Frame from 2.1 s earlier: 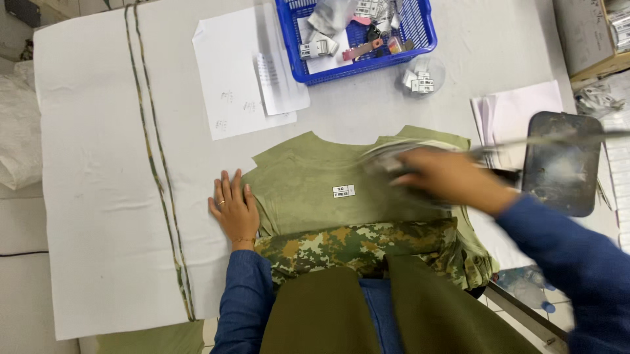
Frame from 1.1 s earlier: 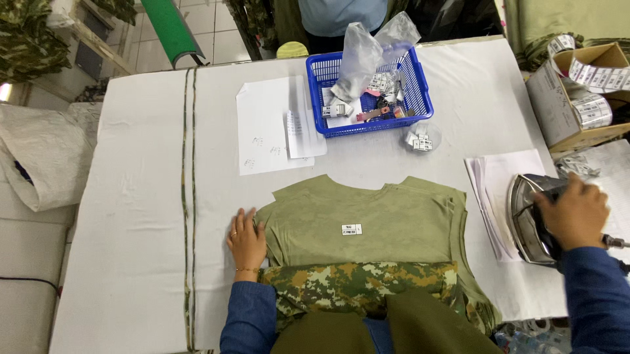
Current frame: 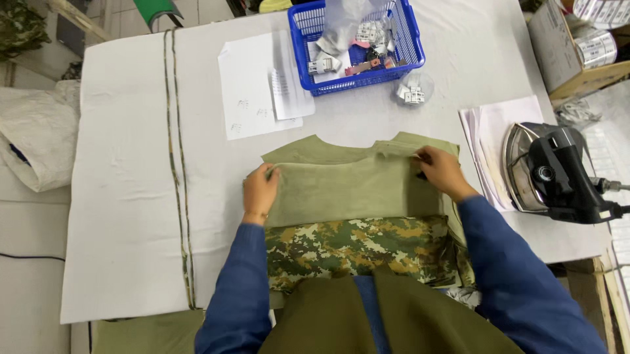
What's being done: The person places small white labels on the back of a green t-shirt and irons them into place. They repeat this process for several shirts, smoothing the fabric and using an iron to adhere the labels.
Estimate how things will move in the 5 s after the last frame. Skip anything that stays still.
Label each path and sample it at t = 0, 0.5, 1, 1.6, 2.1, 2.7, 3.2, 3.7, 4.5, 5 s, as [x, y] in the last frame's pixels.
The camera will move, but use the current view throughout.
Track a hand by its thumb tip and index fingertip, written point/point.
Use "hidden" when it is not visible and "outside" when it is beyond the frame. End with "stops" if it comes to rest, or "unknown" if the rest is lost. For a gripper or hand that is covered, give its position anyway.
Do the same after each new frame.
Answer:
black steam iron: [553, 172] [553, 172] [553, 172] [553, 172] [553, 172] [553, 172] [553, 172] [553, 172] [487, 164] [357, 172]
small white label: hidden hidden hidden [414, 92] [360, 199] [345, 188] stops
left hand: [275, 169]/[273, 166] [283, 162]/[277, 164] [298, 171]/[276, 153] [302, 178]/[284, 159] [356, 204]/[353, 208] [334, 189]/[303, 165] [332, 188]/[300, 166] [332, 189]/[302, 167] [256, 186]/[244, 174] [252, 186]/[240, 174]
right hand: [421, 164]/[417, 153] [402, 150]/[406, 146] [398, 151]/[422, 123] [412, 100]/[415, 93] [351, 195]/[355, 186] [354, 188]/[367, 179] [348, 186]/[367, 178] [350, 188]/[368, 178] [462, 150]/[483, 142] [319, 189]/[323, 170]

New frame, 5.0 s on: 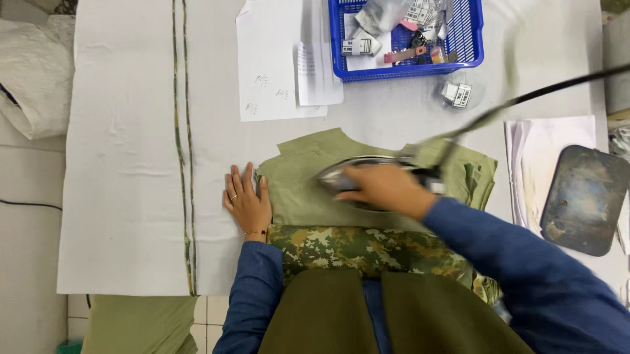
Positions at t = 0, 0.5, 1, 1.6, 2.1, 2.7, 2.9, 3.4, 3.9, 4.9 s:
black steam iron: [384, 184] [577, 204] [583, 209] stops
green and camouflage shirt panel: hidden hidden [359, 249] [361, 249] [364, 200] [360, 197] [364, 202] [360, 194] stops
small white label: hidden hidden hidden hidden hidden hidden hidden hidden [455, 91] [363, 206]
left hand: [263, 180]/[250, 164] [265, 182]/[252, 167] [371, 268]/[361, 254] [288, 248]/[293, 244] [297, 172]/[285, 175] [288, 166]/[280, 166] [302, 174]/[295, 154] [336, 196]/[321, 168] [314, 177]/[292, 155] [359, 209]/[356, 211]
right hand: [340, 200]/[346, 177] [571, 176]/[601, 179] [374, 244]/[380, 250] [448, 247]/[433, 232] [432, 174]/[441, 169] [440, 154]/[450, 157] [426, 166]/[442, 150] [385, 200]/[391, 164] [457, 96]/[463, 90] [366, 211]/[370, 202]

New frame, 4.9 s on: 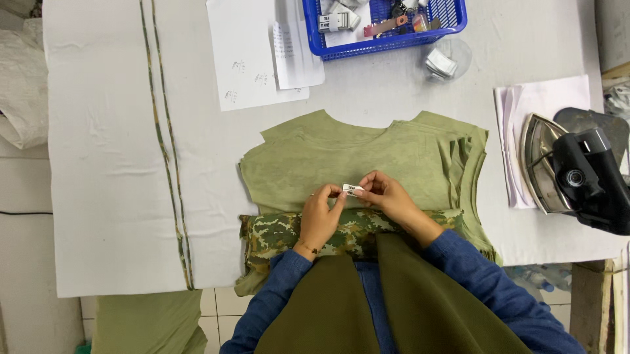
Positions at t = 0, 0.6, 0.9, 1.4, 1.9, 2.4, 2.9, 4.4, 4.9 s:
black steam iron: [575, 172] [575, 172] [575, 172] [575, 172] [557, 166] [323, 173] [559, 162] [585, 169] [585, 169]
small white label: [352, 190] [345, 176] stops
left hand: [346, 193]/[344, 195] [337, 178]/[302, 153] [337, 179]/[301, 155] [325, 175]/[299, 156] [246, 175]/[236, 165] [240, 176]/[235, 166] [243, 177]/[234, 168] [304, 253]/[311, 260] [383, 274]/[382, 250]
right hand: [355, 195]/[359, 185] [357, 178]/[373, 165] [355, 177]/[373, 166] [386, 167]/[397, 155] [544, 142]/[570, 133] [277, 193]/[279, 168] [545, 121]/[563, 117] [444, 245]/[417, 230] [444, 269]/[430, 260]

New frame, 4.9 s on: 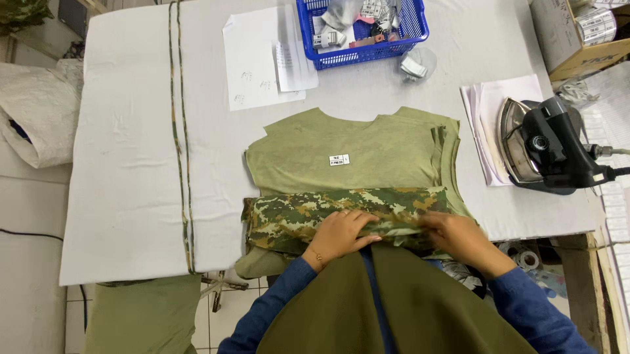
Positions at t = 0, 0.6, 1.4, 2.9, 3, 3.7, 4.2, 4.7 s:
green and camouflage shirt panel: [346, 214] [352, 216] [345, 170] [341, 166] stops
left hand: [376, 237]/[374, 218] [329, 222]/[336, 212] [282, 141]/[274, 148] [309, 154]/[296, 136] stops
right hand: [432, 232]/[419, 227] [427, 205]/[430, 202] [391, 130]/[400, 127] [416, 80]/[421, 70] [420, 72]/[422, 68] [417, 64]/[423, 60] [420, 67]/[424, 60] [416, 68]/[421, 53]

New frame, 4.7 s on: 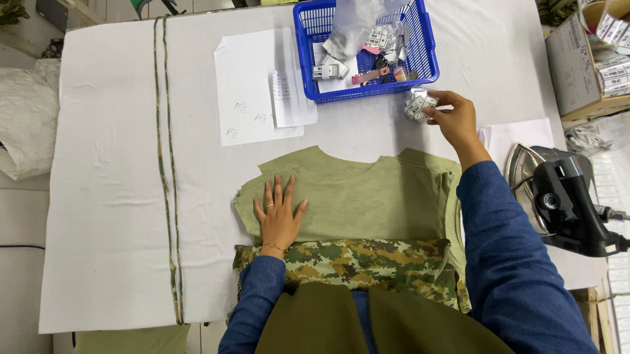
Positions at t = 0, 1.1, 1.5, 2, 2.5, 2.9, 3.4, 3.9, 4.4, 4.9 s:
black steam iron: [559, 199] [559, 199] [559, 199] [559, 199] [549, 192] [500, 194] [347, 199] [545, 194] [551, 194] [551, 194]
small white label: [426, 103] [337, 203] stops
left hand: [305, 202]/[292, 179] [327, 207]/[292, 178] [330, 209]/[292, 178] [333, 210]/[295, 177] [267, 197]/[247, 181] [255, 198]/[241, 183] [240, 201]/[235, 189] [243, 201]/[237, 189] [313, 254]/[312, 240] [290, 256]/[296, 261]
right hand: [425, 110]/[430, 93] [347, 206]/[362, 197] [349, 208]/[365, 197] [351, 207]/[366, 198] [546, 166]/[571, 155] [475, 175]/[498, 167] [316, 216]/[320, 189] [544, 156]/[561, 166] [354, 273]/[354, 268] [389, 253]/[386, 245]

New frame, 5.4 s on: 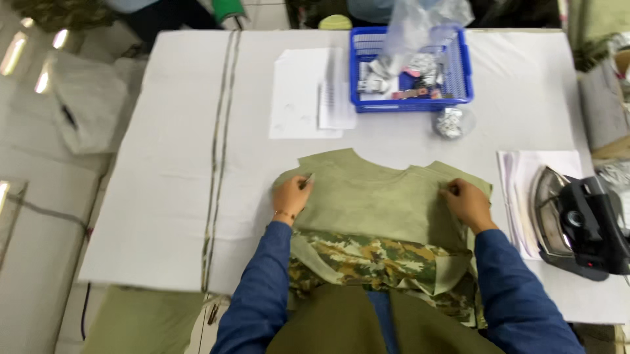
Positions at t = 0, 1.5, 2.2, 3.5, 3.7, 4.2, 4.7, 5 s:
small white label: hidden [456, 119] [369, 201] stops
left hand: [312, 185]/[306, 184] [314, 184]/[289, 171] [360, 201]/[336, 173] [363, 203]/[338, 172] [363, 203]/[337, 172] [361, 203]/[338, 173] [335, 188]/[318, 169] [302, 184]/[290, 167]
right hand: [441, 193]/[449, 189] [450, 129]/[458, 125] [379, 204]/[395, 198] [380, 205]/[396, 198] [381, 205]/[396, 198] [381, 205]/[396, 198] [506, 189]/[514, 186] [573, 186]/[596, 187]

